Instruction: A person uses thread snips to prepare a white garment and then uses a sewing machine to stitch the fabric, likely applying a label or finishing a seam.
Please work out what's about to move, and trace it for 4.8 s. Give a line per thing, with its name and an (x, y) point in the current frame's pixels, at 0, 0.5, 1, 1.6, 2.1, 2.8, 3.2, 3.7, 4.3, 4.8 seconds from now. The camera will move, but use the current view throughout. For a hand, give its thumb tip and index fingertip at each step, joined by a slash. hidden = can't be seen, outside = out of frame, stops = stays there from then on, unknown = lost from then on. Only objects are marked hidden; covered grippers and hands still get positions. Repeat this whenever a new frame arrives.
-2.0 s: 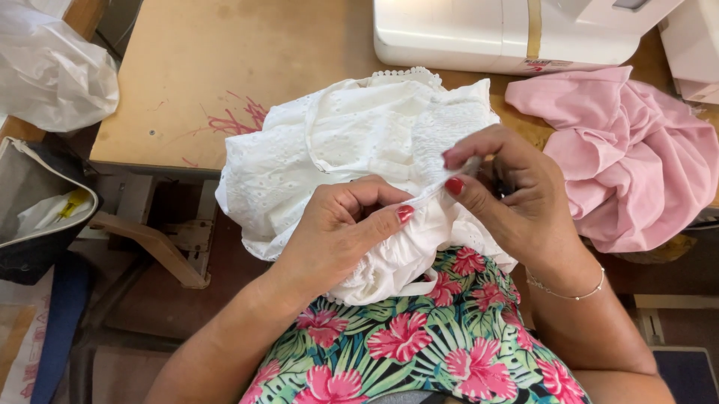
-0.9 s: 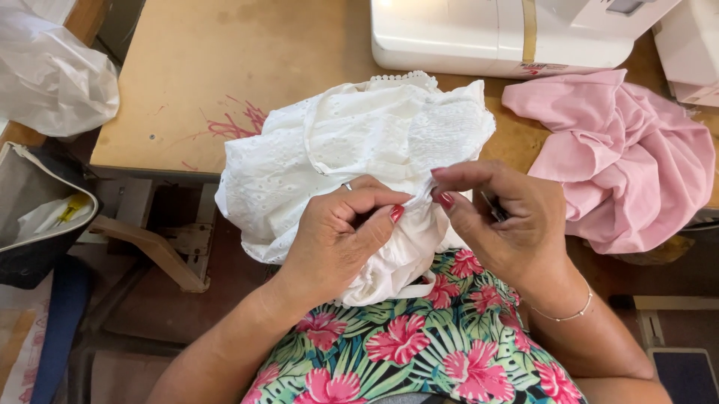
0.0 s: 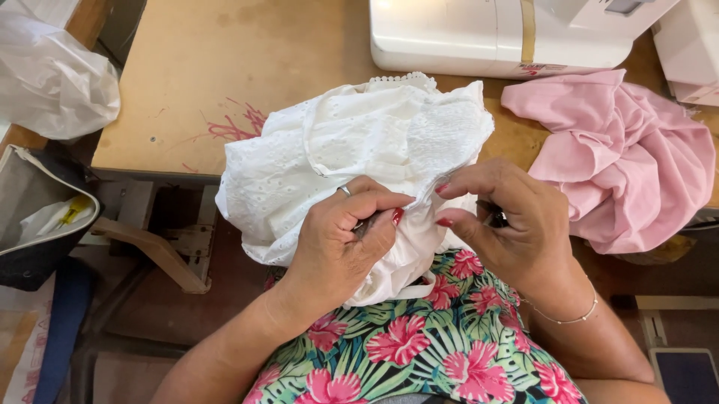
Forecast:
dark thread snips: (492, 213) (476, 227) (460, 240) (463, 240) (473, 240) (478, 221) (476, 203) (453, 243) (444, 241) (444, 239)
left hand: (393, 217)/(414, 203) (387, 216)/(407, 205) (409, 230)/(410, 213) (409, 224)/(404, 226) (418, 252)/(411, 271) (409, 218)/(411, 226) (415, 226)/(419, 227) (407, 222)/(418, 219) stops
right hand: (435, 211)/(446, 197) (548, 190)/(509, 226) (414, 247)/(420, 228) (436, 233)/(435, 243) (431, 265)/(462, 284) (431, 233)/(443, 241) (440, 211)/(449, 199) (459, 259)/(425, 236) (437, 252)/(434, 252) (449, 256)/(428, 240)

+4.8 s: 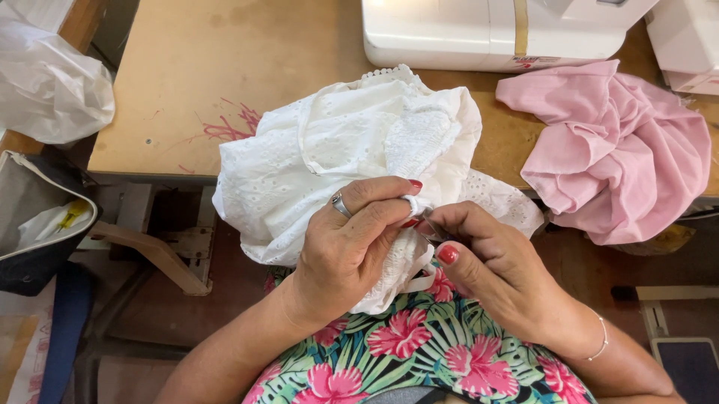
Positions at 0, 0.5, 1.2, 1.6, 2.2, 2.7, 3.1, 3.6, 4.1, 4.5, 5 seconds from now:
dark thread snips: (440, 233) (437, 234) (437, 236) (437, 235) (472, 247) (466, 237) (484, 203) (475, 216) (453, 258) (456, 236) (455, 235)
left hand: (403, 216)/(410, 209) (403, 220)/(413, 212) (406, 223)/(415, 221) (407, 229)/(419, 223) (403, 223)/(412, 222) (427, 218)/(421, 227) (422, 219)/(421, 218) (417, 210)/(417, 222) (409, 209)/(413, 213) stops
right hand: (445, 249)/(425, 234) (440, 248)/(426, 229) (445, 249)/(433, 243) (450, 244)/(435, 245) (436, 287)/(451, 234) (448, 215)/(446, 213) (457, 201)/(453, 201) (451, 205)/(444, 201) (431, 268)/(421, 239) (439, 244)/(435, 211) (440, 240)/(436, 218)

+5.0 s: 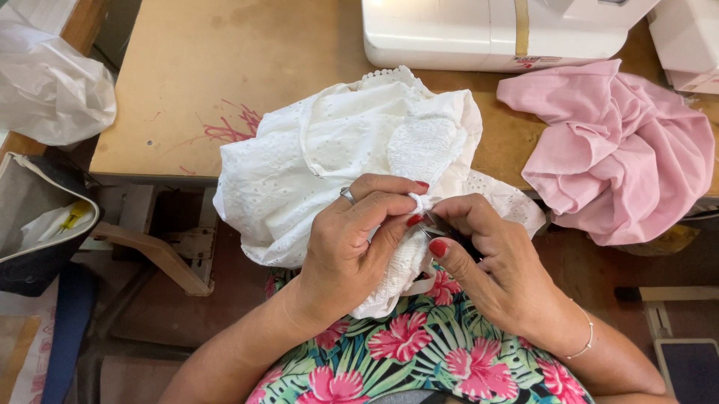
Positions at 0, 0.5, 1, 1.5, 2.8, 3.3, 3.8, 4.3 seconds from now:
white eyelet garment: (359, 172) (361, 173) (354, 169) (356, 178) (391, 172) (390, 184) stops
dark thread snips: (455, 236) (448, 234) (502, 228) (485, 180) (540, 168) (517, 157) (631, 122) (626, 144)
left hand: (405, 210)/(414, 211) (410, 215)/(417, 215) (411, 218)/(412, 217) (428, 235)/(431, 234) (396, 213)/(366, 145) (436, 167)/(431, 160) (435, 187)/(434, 178) (430, 187)/(433, 175)
right hand: (440, 242)/(436, 219) (440, 245)/(438, 229) (444, 228)/(457, 194) (471, 184)/(469, 171) (485, 180)/(488, 135) (468, 165)/(469, 139) (580, 127)/(567, 132) (579, 121)/(568, 154)

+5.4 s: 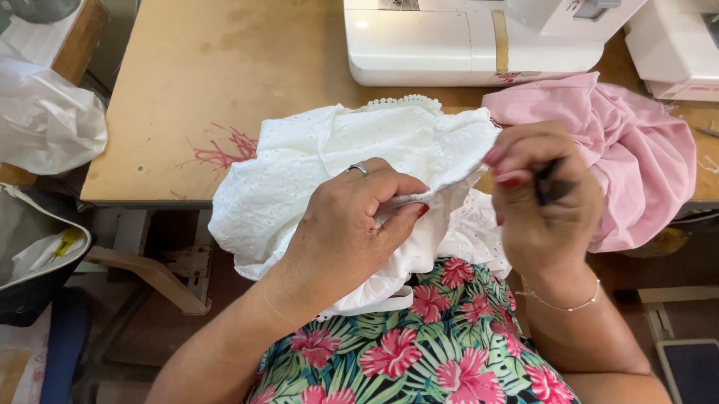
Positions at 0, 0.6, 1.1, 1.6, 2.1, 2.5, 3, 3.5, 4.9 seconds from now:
white eyelet garment: (371, 200) (368, 200) (390, 201) (382, 203) (371, 202) (369, 203) (380, 204) (378, 201) (359, 197)
dark thread snips: (550, 183) (518, 208) (620, 153) (583, 159) (563, 168) (567, 157) (549, 168) (538, 191) (454, 194)
left hand: (418, 208)/(419, 192) (425, 214)/(427, 193) (302, 191)/(303, 184) (315, 201)/(316, 193) (293, 221)/(322, 198) (293, 230)/(326, 224) (294, 222)/(323, 215) (323, 227)/(348, 210) (410, 197)/(383, 172)
right hand: (513, 169)/(507, 171) (459, 204)/(475, 161) (570, 110)/(585, 131) (538, 132)/(550, 143) (529, 153)/(531, 152) (535, 143)/(538, 142) (515, 160)/(515, 157) (483, 190)/(497, 173) (413, 188)/(421, 170)

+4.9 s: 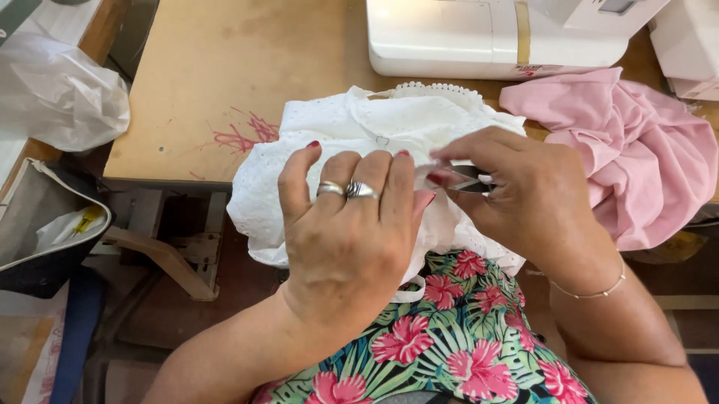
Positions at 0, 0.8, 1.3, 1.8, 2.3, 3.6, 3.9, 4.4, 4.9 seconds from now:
white eyelet garment: (376, 180) (377, 180) (378, 182) (376, 187) (387, 187) (242, 16) (301, 68) (318, 112) (319, 104)
dark thread snips: (472, 180) (480, 245) (483, 244) (684, 127) hidden (672, 116) stops
left hand: (429, 179)/(403, 154) (395, 256)/(403, 237) (395, 256)/(404, 235) (398, 230)/(376, 205) (369, 219)/(363, 210) outside outside (406, 11)/(377, 4) outside
right hand: (429, 175)/(439, 156) (463, 207)/(478, 212) (465, 206)/(478, 205) (660, 137)/(674, 115) (680, 123)/(688, 111) outside (361, 71)/(384, 83) (386, 173)/(377, 176) (413, 8)/(403, 10)

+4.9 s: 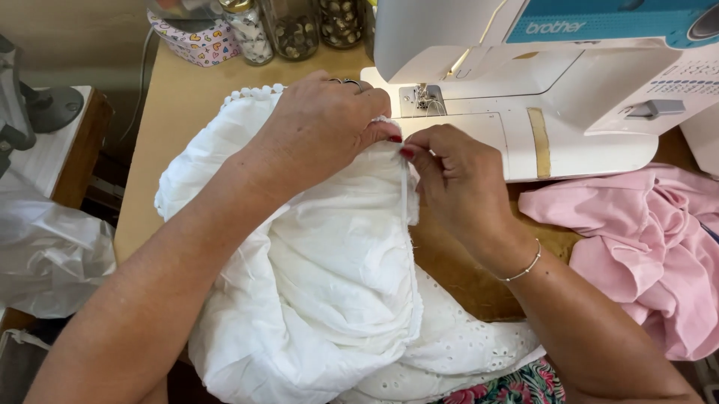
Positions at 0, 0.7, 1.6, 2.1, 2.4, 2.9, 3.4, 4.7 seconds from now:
white eyelet garment: (320, 258) (320, 259) (319, 259) (320, 261) (319, 262) (328, 249) (335, 216) (338, 189)
left hand: (399, 129)/(368, 121) (399, 132)/(374, 121) (377, 111)/(382, 117) (401, 164)/(397, 163) (410, 180)/(400, 137) (417, 179)/(382, 88) (434, 147)/(381, 95) (437, 137)/(406, 83)
right hand: (416, 149)/(405, 152) (419, 145)/(426, 156) (405, 192)/(415, 196) (405, 197)/(408, 176) (429, 178)/(435, 165) (445, 115)/(443, 89) (443, 63)/(452, 77) (481, 84)/(476, 87)

